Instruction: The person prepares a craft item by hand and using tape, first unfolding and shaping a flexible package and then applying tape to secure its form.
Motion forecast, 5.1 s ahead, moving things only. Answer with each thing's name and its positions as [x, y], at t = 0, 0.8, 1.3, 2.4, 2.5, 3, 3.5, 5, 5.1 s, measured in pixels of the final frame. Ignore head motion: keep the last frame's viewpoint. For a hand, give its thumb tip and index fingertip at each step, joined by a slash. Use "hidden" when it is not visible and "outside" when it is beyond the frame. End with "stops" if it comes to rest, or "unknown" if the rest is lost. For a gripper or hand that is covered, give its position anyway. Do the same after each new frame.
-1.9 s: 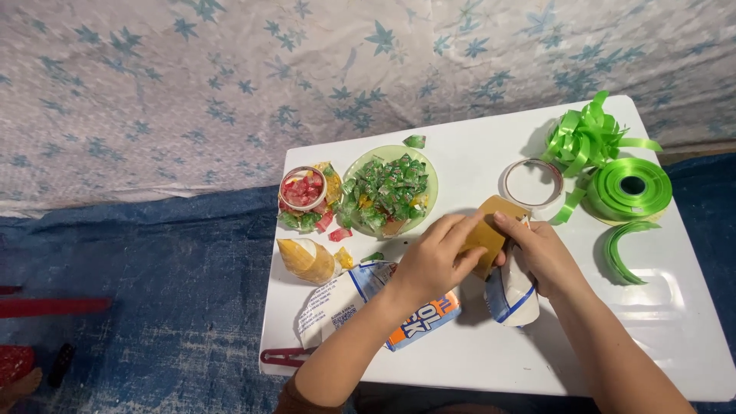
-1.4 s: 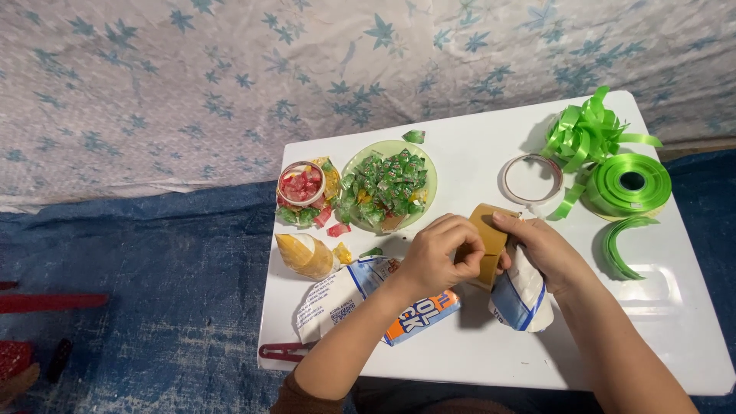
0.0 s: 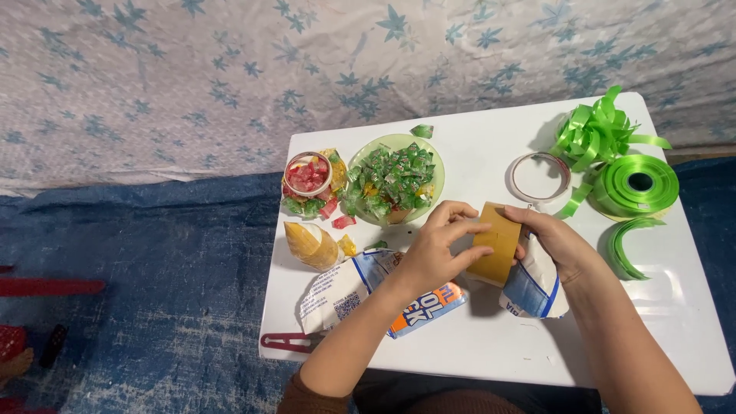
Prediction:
brown packing tape roll: [493, 244] [489, 245] [495, 233] [476, 259] [477, 245] [473, 263] [464, 316] [461, 359] [459, 359]
white and blue package cone: [534, 282] [528, 284] [520, 278] [541, 298] [534, 291] [504, 280] [554, 229] [560, 242] [546, 241]
left hand: [491, 250]/[490, 226] [489, 244]/[490, 229] [496, 244]/[492, 253] [487, 217]/[486, 215] [480, 209]/[480, 208] [463, 219]/[473, 230] [482, 251]/[477, 249] [531, 265]/[524, 242] [545, 274]/[502, 265]
right hand: [512, 209]/[502, 235] [502, 210]/[496, 241] [496, 213]/[503, 234] [515, 288]/[477, 242] [513, 270]/[474, 210] [467, 226]/[465, 216] [571, 161]/[552, 169] [603, 186]/[606, 157] [589, 188]/[587, 156]

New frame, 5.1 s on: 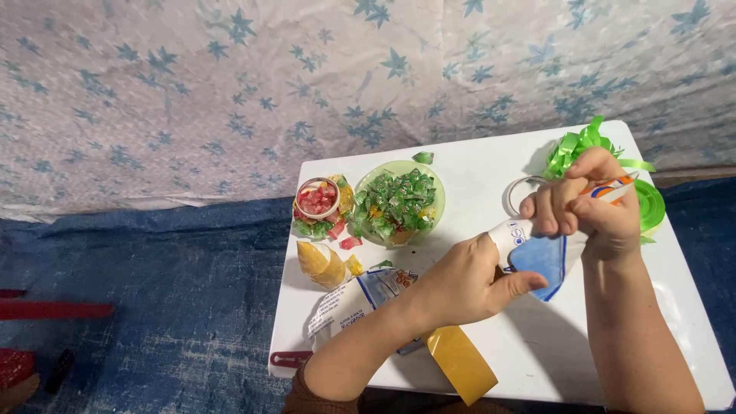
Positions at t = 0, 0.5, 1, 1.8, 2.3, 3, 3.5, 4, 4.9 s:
brown packing tape roll: [462, 365] [461, 367] [466, 361] [484, 320] [452, 367] [468, 315] [481, 310] [467, 299] [475, 303]
white and blue package cone: [541, 253] [541, 214] [521, 248] [502, 237] [505, 250] [515, 265] [510, 256] [515, 261] [522, 262]
left hand: [540, 282]/[501, 276] [507, 259]/[492, 258] [481, 305]/[478, 289] [495, 301]/[496, 296] [484, 315]/[483, 310] [495, 254]/[498, 252] [496, 245]/[499, 246] [499, 233]/[503, 237] [516, 228]/[519, 234]
right hand: [578, 204]/[574, 175] [577, 141]/[569, 135] [508, 195]/[493, 177] [449, 200]/[467, 215] [459, 224]/[469, 236] [455, 223]/[462, 231] [456, 227]/[472, 235] [465, 228]/[474, 237] [479, 198]/[472, 211]

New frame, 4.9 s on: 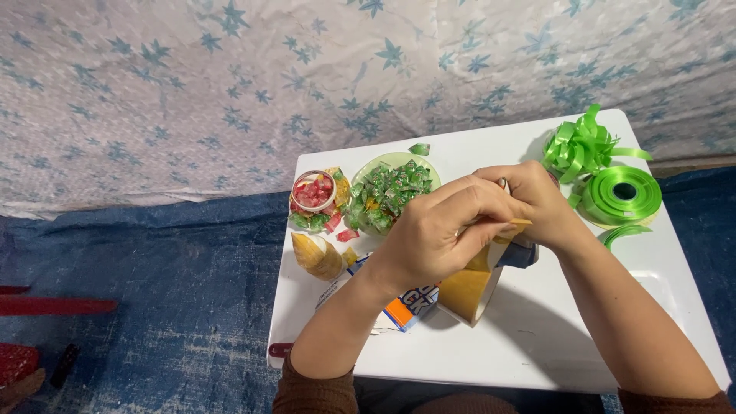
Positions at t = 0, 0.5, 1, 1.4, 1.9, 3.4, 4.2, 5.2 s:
brown packing tape roll: [469, 293] [463, 293] [465, 288] [463, 296] [459, 302] [485, 263] [477, 258] [480, 252]
white and blue package cone: [519, 253] [516, 250] [511, 257] [507, 263] [507, 271] [540, 237] [567, 226] [569, 197]
left hand: [510, 218]/[513, 224] [509, 215]/[517, 221] [499, 200]/[506, 201] [501, 201]/[504, 202] [499, 206]/[509, 208] [481, 264]/[474, 244] [467, 298]/[437, 243] [308, 353]/[292, 321]
right hand: [476, 189]/[468, 203] [512, 176]/[462, 183] [578, 193]/[470, 219] [464, 240]/[467, 216] [480, 238]/[471, 221] [542, 176]/[512, 168] [580, 160]/[543, 160] [561, 124]/[526, 130]

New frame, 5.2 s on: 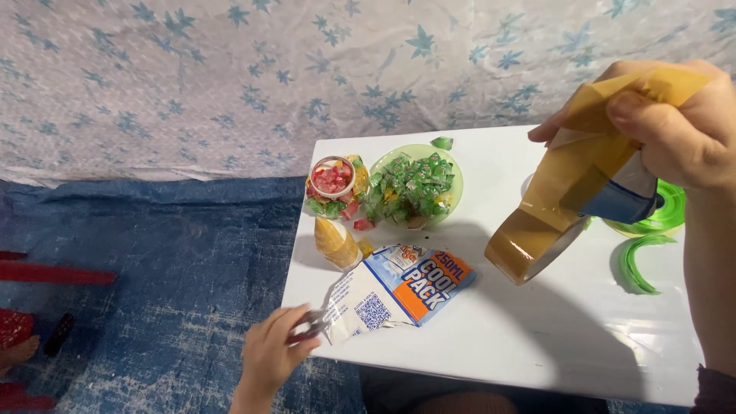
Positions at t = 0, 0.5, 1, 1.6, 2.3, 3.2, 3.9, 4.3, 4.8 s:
brown packing tape roll: [531, 243] [536, 278] [525, 265] [505, 251] [548, 274] stops
white and blue package cone: [621, 190] [623, 209] [600, 208] [567, 206] [582, 171] [561, 178] [555, 175] [542, 162] [546, 164]
red thread snips: [308, 327] [490, 210] [488, 218] [494, 274] [498, 312] stops
cut strip of brown tape: hidden hidden hidden [518, 176] [626, 140] [578, 155] [580, 170] [575, 159] [584, 177]
left hand: [322, 339]/[306, 306] [496, 232]/[465, 201] [504, 240]/[470, 208] [506, 238]/[486, 216] [496, 316]/[489, 306] [572, 226]/[576, 187] [532, 217]/[545, 206] [525, 206]/[540, 191] [481, 222]/[492, 182]
right hand: [621, 111]/[578, 117] [595, 140]/[551, 151] [559, 149]/[544, 149] [525, 159]/[503, 150] [654, 87]/[635, 89] [596, 122]/[575, 126] [652, 126]/[615, 128] [662, 122]/[614, 90] [674, 154]/[660, 97]

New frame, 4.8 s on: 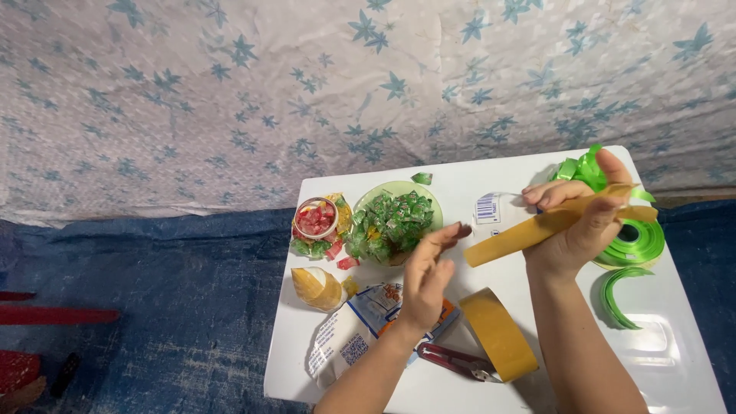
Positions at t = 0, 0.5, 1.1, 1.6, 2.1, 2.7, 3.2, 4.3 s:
white and blue package cone: [506, 214] [499, 218] [504, 216] [505, 216] [506, 211] [494, 224] [452, 229] [497, 227]
cut strip of brown tape: [541, 228] [548, 219] [563, 226] [544, 209] [534, 207] [517, 221] [475, 217] [530, 226]
left hand: [450, 267]/[460, 227] [479, 252]/[469, 257] [499, 254]/[489, 254] [488, 230]/[478, 233] [459, 211]/[435, 190] [491, 251]/[491, 237] [450, 255]/[455, 252] [504, 257]/[506, 250]
right hand: [614, 212]/[606, 153] [611, 213]/[589, 162] [628, 235]/[600, 180] [606, 190]/[577, 154] [608, 183]/[580, 159] [555, 170]/[579, 129] [590, 178]/[540, 123] [590, 175]/[548, 194]

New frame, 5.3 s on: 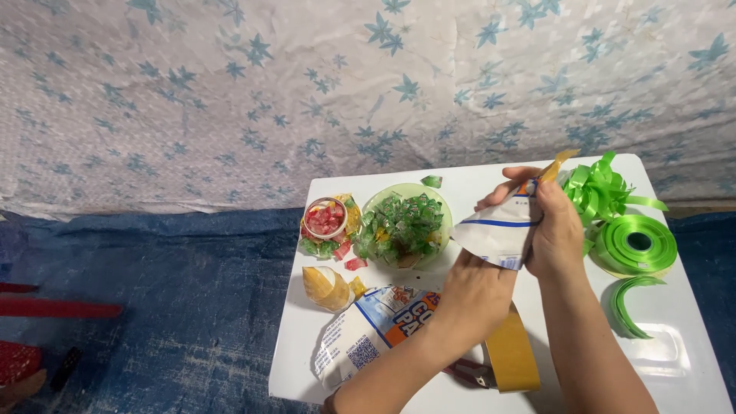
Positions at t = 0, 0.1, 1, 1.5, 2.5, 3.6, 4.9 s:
white and blue package cone: [506, 227] [508, 228] [471, 273] [464, 251] [511, 278] [528, 219] [486, 235]
red thread snips: [469, 373] [469, 373] [469, 373] [469, 373] [469, 373] [469, 373] [460, 211]
cut strip of brown tape: [553, 169] [553, 169] [478, 277] [449, 232] [482, 258] [575, 163] [504, 183]
left hand: [508, 271]/[518, 239] [509, 344]/[529, 322] [456, 219]/[457, 210] [458, 190]/[459, 178] [477, 202]/[483, 196] [442, 322]/[454, 305] [479, 232]/[462, 191]
right hand: [549, 182]/[508, 170] [543, 183]/[506, 177] [450, 270]/[452, 253] [507, 217]/[470, 209] [509, 238]/[472, 222] [556, 183]/[539, 160] [501, 199]/[499, 184]

